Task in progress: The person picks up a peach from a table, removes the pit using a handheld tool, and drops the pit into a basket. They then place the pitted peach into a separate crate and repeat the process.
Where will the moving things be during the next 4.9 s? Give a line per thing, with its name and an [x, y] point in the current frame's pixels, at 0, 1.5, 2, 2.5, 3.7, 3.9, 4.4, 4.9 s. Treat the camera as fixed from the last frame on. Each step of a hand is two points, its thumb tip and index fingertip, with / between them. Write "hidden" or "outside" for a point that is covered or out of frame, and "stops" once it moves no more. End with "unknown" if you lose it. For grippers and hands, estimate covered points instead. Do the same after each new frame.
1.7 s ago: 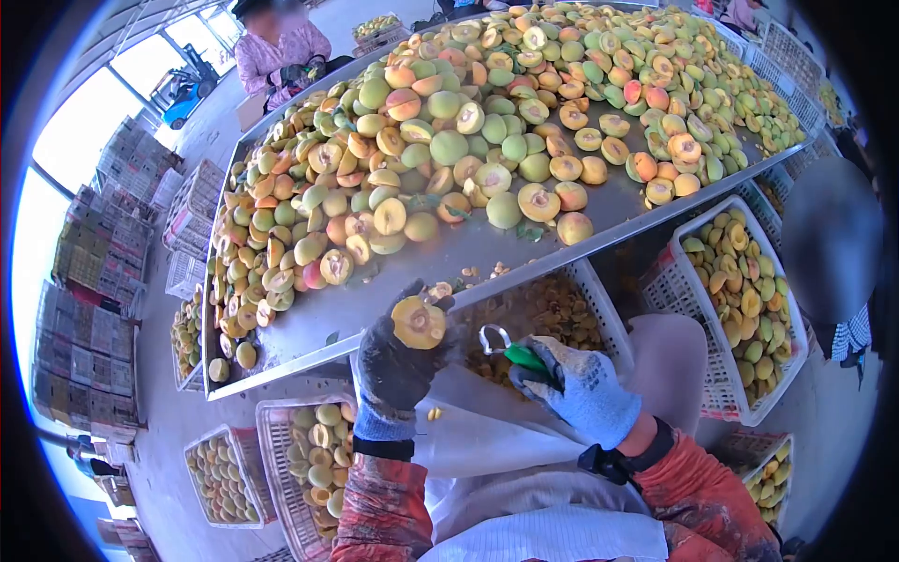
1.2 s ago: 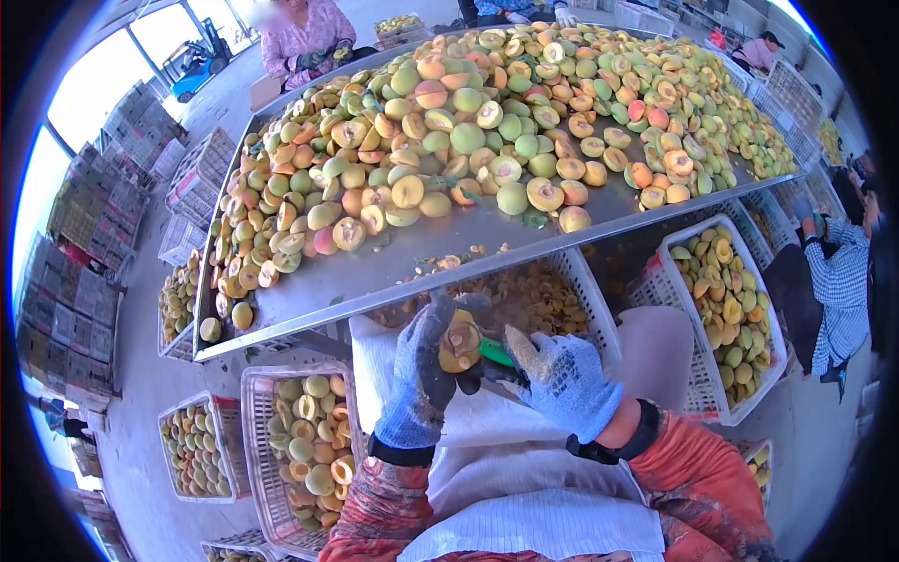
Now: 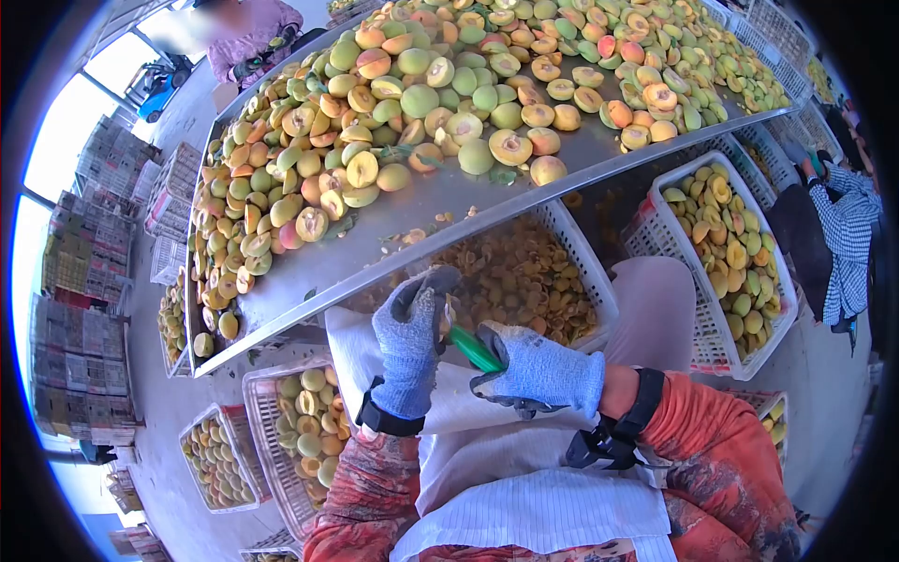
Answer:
green-handled pitting tool: [472, 347] [466, 328] [520, 275] [560, 275] [434, 399] [438, 356] [434, 383] [509, 297]
yellow peach half: [445, 315] [442, 295] hidden hidden hidden hidden hidden hidden
orange-yellow peach half: [393, 177] [393, 177] [393, 177] [388, 168] [403, 372] [407, 342] [415, 349] [306, 384]
left hand: [431, 288]/[444, 280] [434, 277]/[438, 260] [328, 287]/[308, 254] [393, 183]/[383, 160] [380, 341]/[394, 325] [372, 323]/[393, 302] [397, 309]/[411, 297] [285, 358]/[306, 355]
right hand: [473, 386]/[482, 353] [496, 351]/[480, 306] [520, 301]/[524, 266] [565, 298]/[569, 267] [417, 403]/[434, 415] [443, 376]/[451, 335] [436, 418]/[429, 387] [511, 335]/[497, 314]

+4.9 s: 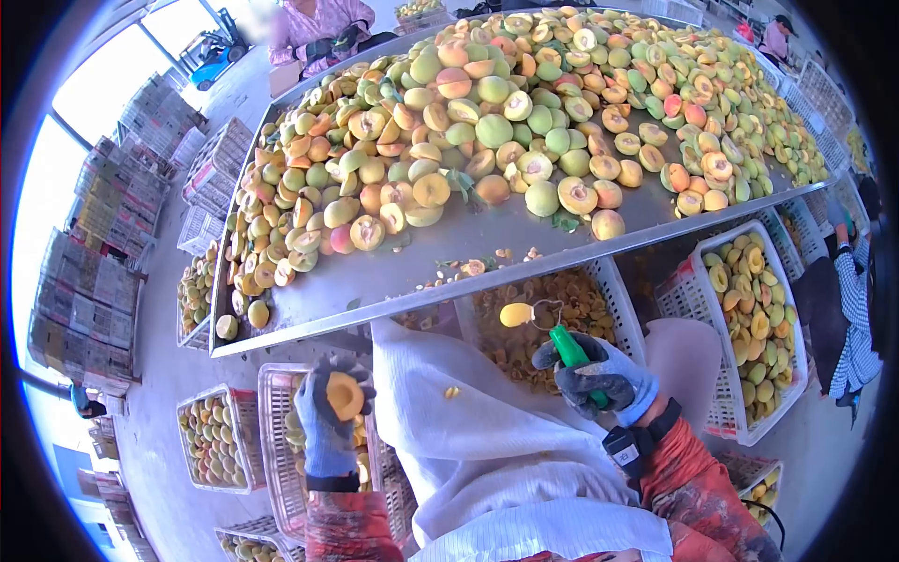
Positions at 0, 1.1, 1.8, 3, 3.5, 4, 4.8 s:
green-handled pitting tool: [567, 347] [545, 330] [500, 402] [501, 401] [535, 378] [599, 331] [533, 335]
yellow-green peach half: [423, 215] [451, 279] [476, 366] [485, 360] [528, 320] [502, 273] hidden
left hand: [328, 366]/[348, 365] [421, 257]/[453, 248] [452, 349]/[450, 323] [476, 323]/[487, 305] [515, 288]/[527, 282] [475, 240]/[505, 240] [320, 524]/[319, 522]
right hand: [565, 382]/[552, 360] [548, 359]/[557, 315] [499, 430]/[512, 390] [495, 452]/[485, 412] [527, 424]/[509, 398] [588, 354]/[601, 328] [529, 358]/[528, 343]

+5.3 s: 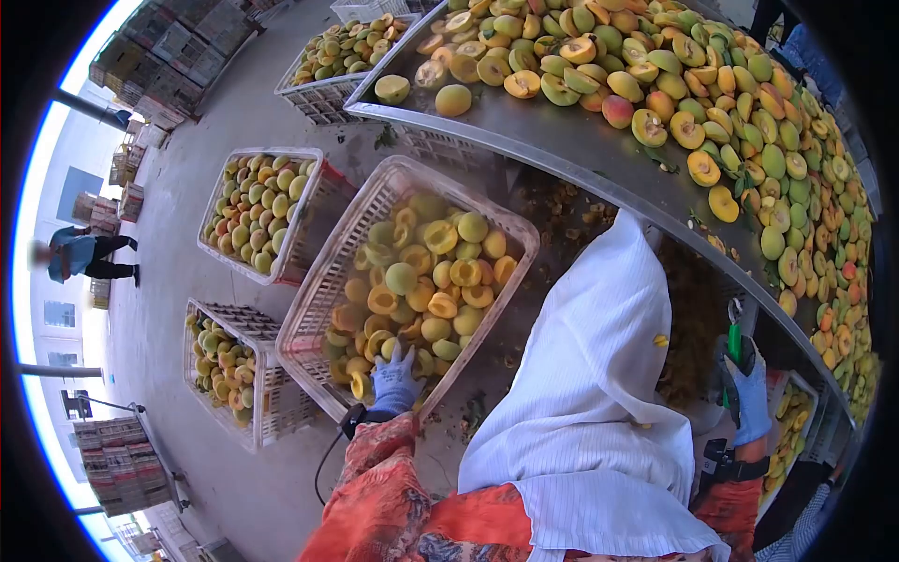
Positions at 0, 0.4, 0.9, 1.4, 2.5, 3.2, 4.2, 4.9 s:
green-handled pitting tool: [735, 340] [729, 330] [704, 324] [709, 326] [782, 402] [815, 371] [797, 403] [795, 391]
pinkish-white crate of pitted peaches: [410, 292] [410, 292] [410, 292] [397, 288] [656, 205] stops
left hand: [424, 378]/[414, 351] [424, 279]/[404, 241] [346, 354]/[324, 332] [478, 341]/[476, 332] [592, 59]/[591, 40] [794, 115]/[794, 99] [786, 185]/[791, 174] [737, 128]/[747, 121]
right hand: [722, 356]/[726, 341] [716, 353]/[725, 331] [694, 345]/[699, 327] [701, 343]/[704, 331] [766, 413]/[777, 398] [814, 368]/[808, 366] [791, 411]/[793, 396] [789, 397]/[794, 386]

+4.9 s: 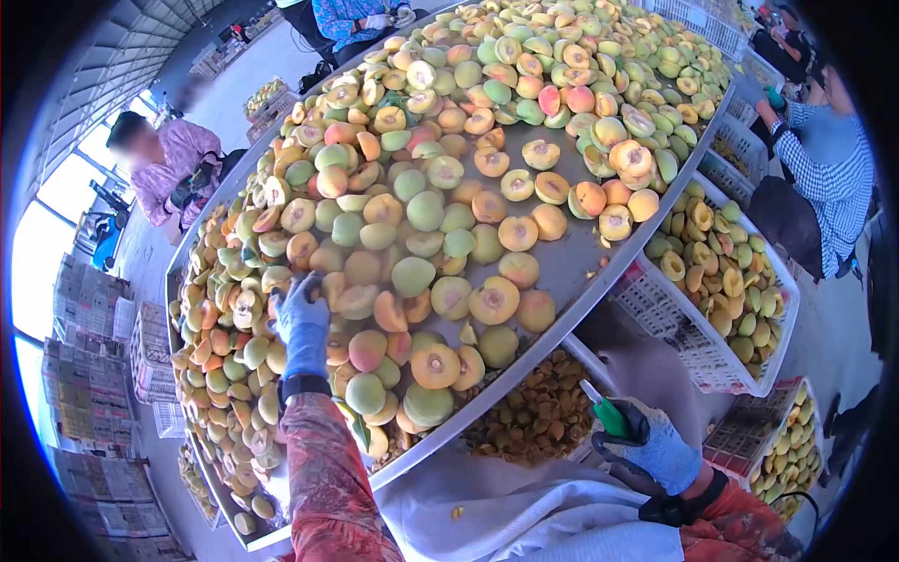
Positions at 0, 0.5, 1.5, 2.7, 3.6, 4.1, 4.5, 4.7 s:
green-handled pitting tool: [608, 416] [615, 494] [622, 464] [447, 555] [498, 508] [496, 481] [511, 512] [512, 514]
large yellow peach half: hidden hidden hidden [399, 559] [470, 502] [476, 472] [489, 499] [491, 495]
left hand: [318, 301]/[315, 276] [415, 355]/[406, 330] [521, 323]/[506, 282] outside/[381, 539] [452, 484]/[454, 468] [452, 456]/[458, 444] [476, 479]/[488, 459] [472, 472]/[476, 456]
right hand: [598, 451]/[606, 405] [607, 524]/[613, 483] [617, 500]/[622, 450] outside/[448, 542] [519, 530]/[504, 489] [525, 504]/[514, 472] [530, 537]/[527, 508] [532, 537]/[527, 509]

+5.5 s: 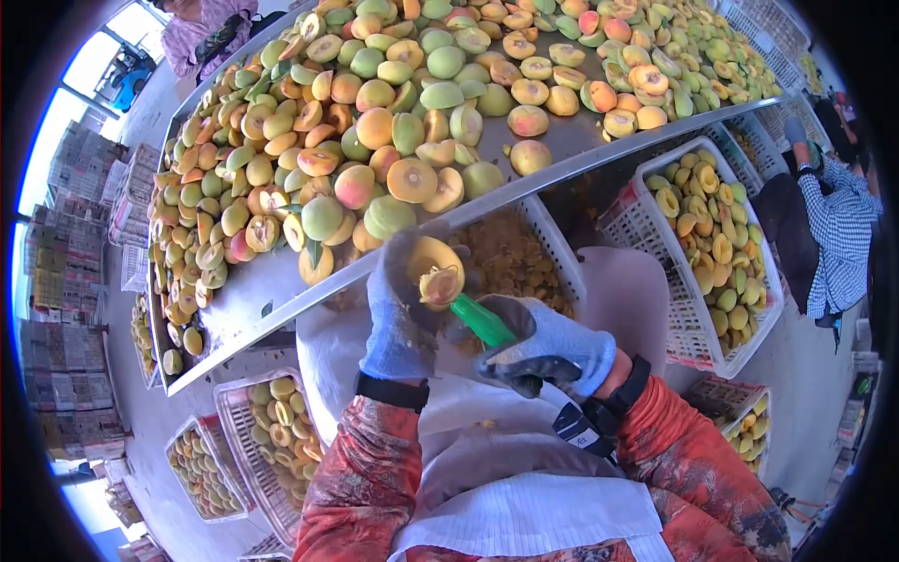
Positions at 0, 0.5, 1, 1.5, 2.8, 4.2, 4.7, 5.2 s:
green-handled pitting tool: [478, 319] [478, 292] [439, 353] [466, 292] [402, 381] [394, 379] [411, 366] [417, 384]
large yellow peach half: [434, 273] [396, 289] [411, 297] [430, 324] [307, 383] hidden hidden hidden
green-skinned peach half: [322, 218] [322, 218] [322, 218] [322, 218] [322, 218] [346, 381] [380, 360] [383, 361]
left hand: [405, 243]/[422, 231] [353, 265]/[386, 245] [372, 263]/[398, 249] [423, 321]/[424, 276] [297, 377]/[275, 351] [315, 354]/[341, 318] [356, 335]/[362, 307] [357, 331]/[359, 306]
right hand: [482, 365]/[468, 333] [478, 325]/[488, 290] [442, 376]/[446, 374] [463, 321]/[463, 289] [404, 417]/[407, 392] [405, 412]/[425, 379] [423, 396]/[429, 370] [421, 429]/[421, 380]

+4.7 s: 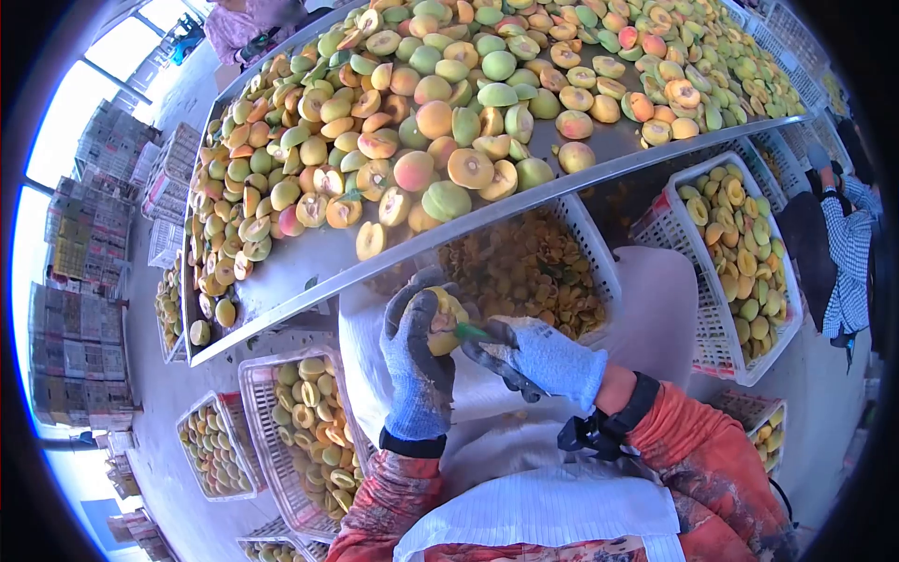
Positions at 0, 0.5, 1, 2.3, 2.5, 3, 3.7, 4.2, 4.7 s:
green-handled pitting tool: [468, 333] [474, 348] [477, 332] [495, 318] [550, 288] [563, 266] [462, 320] [483, 270] [495, 302]
green-skinned peach half: [444, 320] [448, 319] [457, 297] [477, 264] [322, 329] hidden hidden hidden hidden
orange peach half: hidden hidden hidden hidden hidden [423, 161] [427, 302] [461, 277] [458, 286]
left hand: [422, 295]/[427, 272] [425, 289]/[425, 270] [445, 267]/[445, 255] [435, 234]/[457, 213] [302, 315]/[306, 296] [428, 172]/[405, 143] [388, 270]/[420, 247] [443, 277]/[441, 251] [421, 248]/[454, 232]
right hand: [478, 361]/[483, 340] [477, 391]/[476, 347] [479, 376]/[465, 348] [508, 348]/[496, 303] [548, 309]/[544, 272] [565, 291]/[573, 253] [472, 352]/[483, 311] [459, 314]/[480, 284] [497, 337]/[514, 302]

